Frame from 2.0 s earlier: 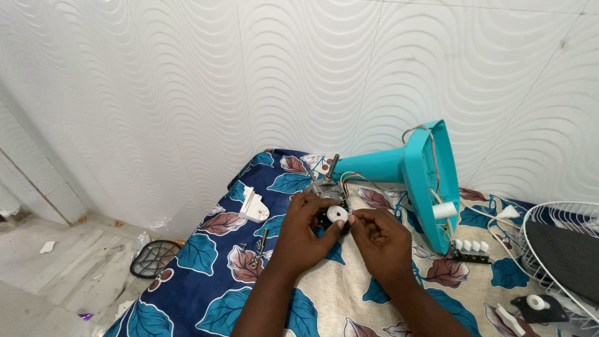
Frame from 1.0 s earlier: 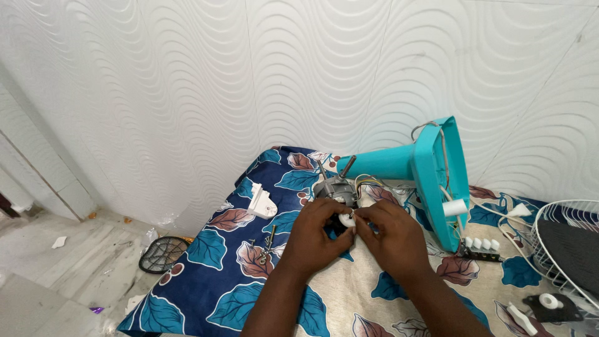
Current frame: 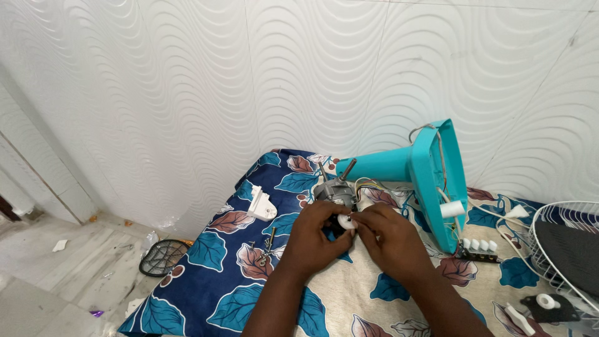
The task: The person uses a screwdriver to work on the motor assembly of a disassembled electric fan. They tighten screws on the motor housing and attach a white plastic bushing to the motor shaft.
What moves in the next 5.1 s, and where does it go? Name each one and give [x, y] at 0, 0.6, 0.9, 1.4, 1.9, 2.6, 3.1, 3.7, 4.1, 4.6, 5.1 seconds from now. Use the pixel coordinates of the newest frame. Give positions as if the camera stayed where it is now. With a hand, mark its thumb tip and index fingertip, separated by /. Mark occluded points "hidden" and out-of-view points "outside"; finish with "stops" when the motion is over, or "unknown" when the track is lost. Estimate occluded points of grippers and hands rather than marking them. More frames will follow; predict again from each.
yellow screwdriver: hidden hidden [371, 241] [381, 229] [396, 208] [375, 187] [376, 189] [371, 191] stops
right hand: [358, 228]/[354, 215] [359, 222]/[359, 208] [365, 249]/[372, 225] [384, 216]/[369, 211] [382, 213]/[380, 202] [360, 194]/[361, 184] [364, 198]/[360, 185] [363, 201]/[356, 182] [351, 203]/[359, 196] [352, 204]/[358, 198] [347, 204]/[359, 189]

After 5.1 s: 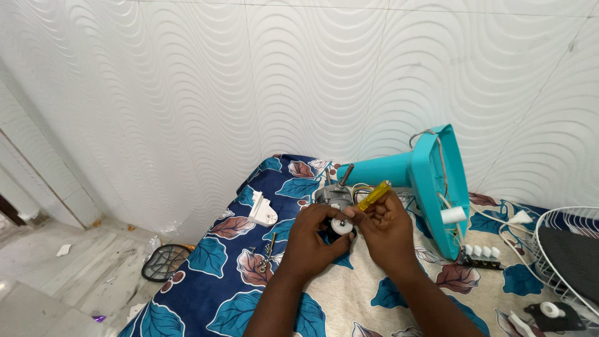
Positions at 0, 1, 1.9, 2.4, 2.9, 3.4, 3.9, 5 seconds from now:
right hand: [347, 208]/[358, 193] [371, 199]/[381, 166] [372, 194]/[382, 164] [374, 200]/[381, 167] [371, 198]/[379, 170] [369, 197]/[378, 166] [375, 198]/[383, 164] [367, 199]/[379, 169]

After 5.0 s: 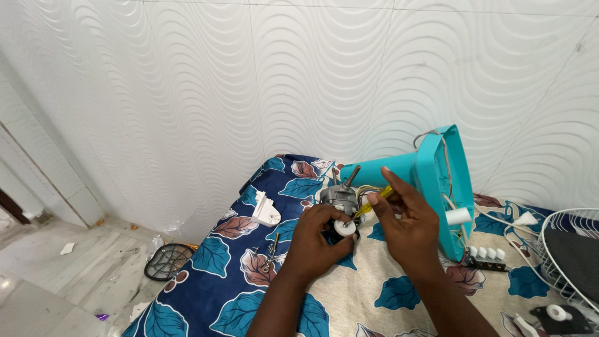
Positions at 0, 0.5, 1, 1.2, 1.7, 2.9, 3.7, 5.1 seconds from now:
yellow screwdriver: [371, 203] [368, 198] [375, 199] [373, 198] [371, 197] [370, 204] [365, 212] [366, 217]
left hand: [354, 241]/[346, 220] [355, 240]/[345, 220] [356, 244]/[343, 217] [354, 244]/[344, 219] [354, 243]/[344, 217] [362, 247]/[337, 211] [358, 242]/[328, 194] [360, 237]/[328, 201]
right hand: [371, 199]/[384, 169] [361, 210]/[373, 168] [356, 209]/[376, 169] [355, 212]/[377, 168] [358, 209]/[369, 175] [355, 217]/[369, 184] [354, 223]/[364, 195] [346, 223]/[355, 220]

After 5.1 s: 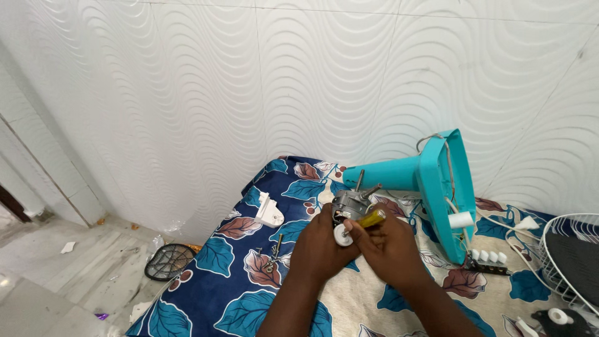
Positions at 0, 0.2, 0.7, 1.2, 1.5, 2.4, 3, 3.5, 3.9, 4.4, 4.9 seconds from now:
grey fan motor with white gear: [348, 210] [347, 209] [340, 207] [339, 206] [338, 203] [333, 205] [335, 206] [335, 204] [329, 202] [335, 204] [343, 205]
yellow screwdriver: [369, 220] [368, 221] [378, 211] [379, 223] [370, 226] [345, 228] [343, 231] [357, 235] [365, 228] [362, 212] [391, 211]
left hand: [362, 240]/[331, 203] [360, 240]/[333, 207] [349, 231]/[320, 190] [339, 226]/[322, 194] [337, 220]/[317, 195] [332, 221]/[314, 202] [331, 223]/[317, 202] [333, 223]/[318, 201] [334, 215]/[314, 200] [336, 226]/[319, 197] [342, 230]/[334, 211]
right hand: [349, 225]/[358, 223] [348, 227]/[355, 219] [374, 212]/[383, 196] [365, 222]/[377, 223] [359, 232]/[364, 218] [348, 241]/[347, 223] [343, 238]/[341, 227] [345, 234]/[346, 226] [351, 227]/[352, 225] [365, 214]/[363, 228] [365, 211]/[373, 220]

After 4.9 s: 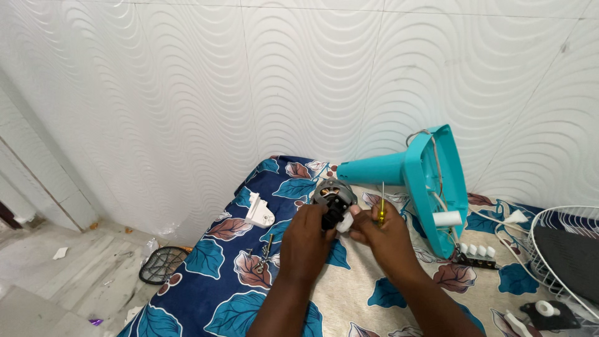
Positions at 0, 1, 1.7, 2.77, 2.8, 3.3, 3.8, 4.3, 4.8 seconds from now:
yellow screwdriver: [382, 208] [384, 209] [378, 211] hidden hidden [373, 247] stops
left hand: [334, 228]/[325, 209] [343, 235]/[335, 205] [350, 238]/[330, 204] [316, 210]/[313, 206] [316, 210]/[313, 206] [327, 214]/[324, 211] [353, 227]/[353, 218] [389, 236]/[391, 229] [396, 237]/[397, 233]
right hand: [356, 209]/[365, 217] [356, 217]/[373, 212] [343, 215]/[365, 218] [362, 235]/[374, 232] [362, 236]/[374, 233] [378, 243]/[372, 231] [382, 246]/[375, 232] [389, 249]/[377, 234] [394, 252]/[386, 239]

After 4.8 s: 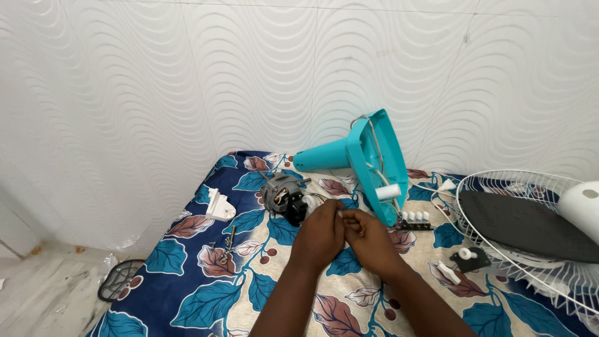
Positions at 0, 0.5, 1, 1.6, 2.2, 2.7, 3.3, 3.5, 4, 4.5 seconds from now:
black gearbox cover with white knob: [470, 258] [470, 258] [470, 258] [470, 258] [470, 258] [470, 258] [461, 254] [452, 251] [411, 223] [369, 224]
small white plastic bushing: hidden hidden hidden hidden hidden hidden hidden hidden [413, 229] [383, 242]
left hand: [340, 212]/[341, 209] [346, 220]/[346, 214] [378, 228]/[378, 225] [381, 233]/[382, 227] [390, 242]/[391, 235] [406, 256]/[402, 243] [397, 248]/[394, 246] [397, 247]/[392, 245] [399, 236]/[395, 216] [368, 237]/[361, 232]
right hand: [343, 227]/[336, 217] [368, 243]/[370, 238] [381, 233]/[379, 228] [385, 247]/[383, 233] [405, 252]/[407, 243] [420, 248]/[428, 240] [439, 244]/[458, 242] [434, 244]/[444, 241] [395, 250]/[398, 243] [376, 268]/[379, 226]

